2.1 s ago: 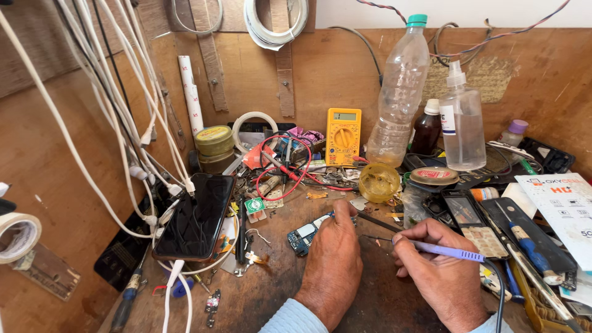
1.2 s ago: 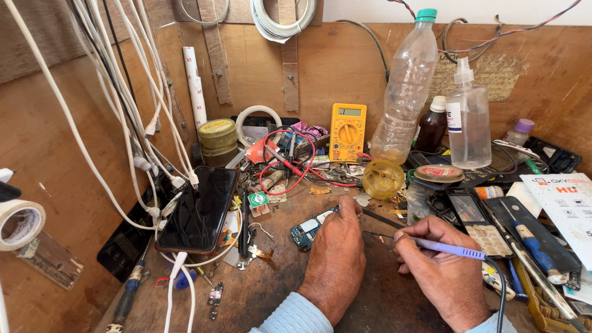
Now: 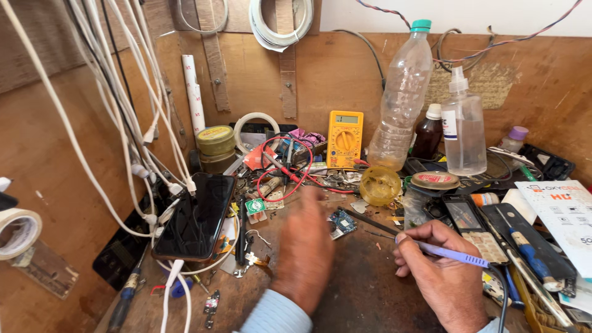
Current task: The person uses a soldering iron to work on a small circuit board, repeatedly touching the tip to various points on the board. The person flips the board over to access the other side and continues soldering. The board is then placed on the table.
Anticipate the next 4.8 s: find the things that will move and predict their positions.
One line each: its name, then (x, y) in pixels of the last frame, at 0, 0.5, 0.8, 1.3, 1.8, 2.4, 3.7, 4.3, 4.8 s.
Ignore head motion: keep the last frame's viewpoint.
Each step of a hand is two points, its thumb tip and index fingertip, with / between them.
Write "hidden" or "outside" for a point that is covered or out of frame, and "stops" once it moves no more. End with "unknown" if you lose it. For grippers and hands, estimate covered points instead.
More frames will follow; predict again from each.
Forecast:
purple soldering iron: (438, 251) (436, 252) (436, 252) (444, 249) (441, 241) (423, 254) (419, 254) stops
left hand: (317, 211)/(319, 197) (314, 227)/(321, 201) (325, 226)/(328, 209) (342, 234)/(326, 213) (344, 239)/(330, 213) (344, 241)/(330, 205) stops
right hand: (402, 238)/(402, 240) (402, 242)/(402, 245) (401, 242)/(401, 246) (409, 236)/(406, 237) (413, 229)/(408, 230) (395, 244)/(392, 241) (389, 245)/(389, 240) stops

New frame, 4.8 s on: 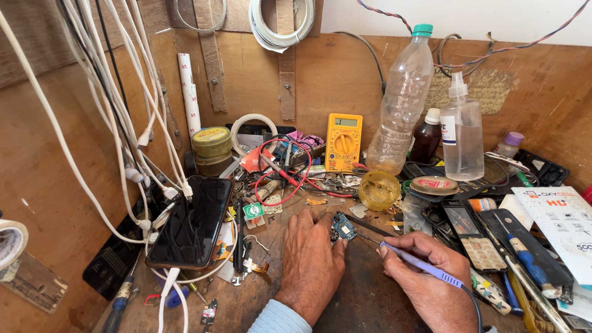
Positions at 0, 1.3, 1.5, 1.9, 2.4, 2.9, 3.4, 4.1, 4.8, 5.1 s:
purple soldering iron: (413, 260) (427, 245) (428, 247) (426, 257) (423, 252) (419, 252) (419, 252) (419, 252) stops
right hand: (384, 252)/(385, 245) (401, 236)/(401, 222) (403, 236)/(401, 228) (397, 248)/(393, 244) (395, 247)/(391, 241) (391, 247)/(387, 242) (392, 248)/(387, 241) (391, 247)/(387, 241) (397, 242)/(392, 237) (394, 243)/(389, 241)

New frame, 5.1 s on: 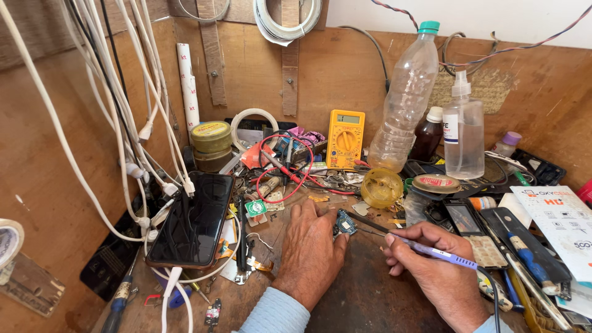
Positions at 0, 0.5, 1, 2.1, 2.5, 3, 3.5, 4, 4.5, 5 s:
purple soldering iron: (424, 249) (421, 249) (422, 250) (423, 250) (423, 250) (436, 248) (421, 251) stops
right hand: (394, 241)/(389, 239) (391, 241)/(386, 239) (393, 242)/(387, 239) (393, 241)/(388, 239) (394, 242)/(389, 240) (404, 236)/(400, 232) (391, 243)/(389, 238) stops

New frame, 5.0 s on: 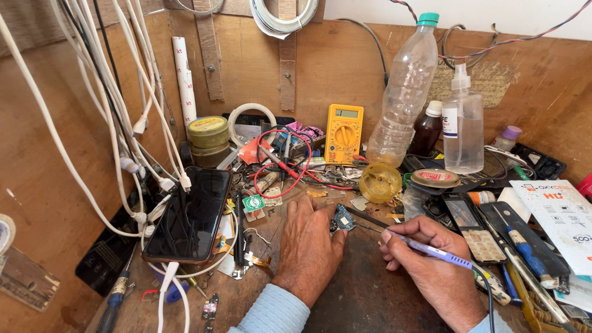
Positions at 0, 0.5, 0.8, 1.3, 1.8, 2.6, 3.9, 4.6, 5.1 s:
purple soldering iron: (419, 246) (418, 246) (432, 244) (425, 244) (424, 246) (425, 245) (429, 240) (439, 239) (428, 239)
right hand: (390, 238)/(389, 236) (389, 239)/(387, 236) (401, 230)/(397, 225) (396, 236)/(390, 233) (393, 237)/(388, 237) (394, 235)/(390, 239) (396, 225)/(396, 242) (409, 223)/(403, 231) (401, 223)/(398, 221)

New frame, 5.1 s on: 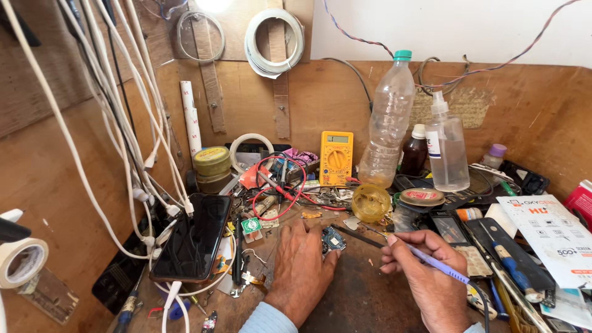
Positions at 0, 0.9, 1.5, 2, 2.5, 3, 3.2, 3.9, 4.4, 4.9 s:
purple soldering iron: (422, 255) (430, 256) (424, 254) (422, 260) (421, 261) (418, 264) (415, 264) (405, 264) stops
small blue circuit board: (331, 240) (318, 216) (317, 251) (321, 259) (323, 261) (324, 261) stops
left hand: (335, 254)/(319, 229) (326, 217)/(319, 207) (321, 232)/(323, 229) (325, 241)/(326, 231) (327, 244)/(326, 231) stops
right hand: (394, 240)/(392, 239) (403, 237)/(402, 234) (397, 240)/(397, 234) (395, 247)/(393, 239) (393, 250)/(392, 241) (390, 252)/(389, 241) (387, 255)/(386, 244) (378, 257)/(377, 246) stops

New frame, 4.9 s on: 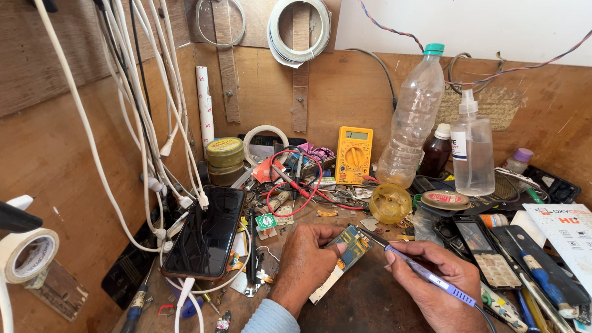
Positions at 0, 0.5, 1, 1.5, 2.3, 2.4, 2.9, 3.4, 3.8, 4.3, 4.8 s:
purple soldering iron: (421, 270) (421, 270) (410, 277) (406, 285) (411, 283) (408, 282) (407, 283) (411, 282) (420, 279) (433, 255) (433, 266)
right hand: (392, 262)/(391, 250) (392, 262)/(390, 249) (383, 271)/(387, 255) (382, 275)/(381, 256) (386, 272)/(386, 254) (385, 272)/(385, 254) (385, 274)/(384, 257) (386, 273)/(387, 255) (391, 268)/(394, 247) (405, 245)/(404, 230) (400, 256)/(398, 249)

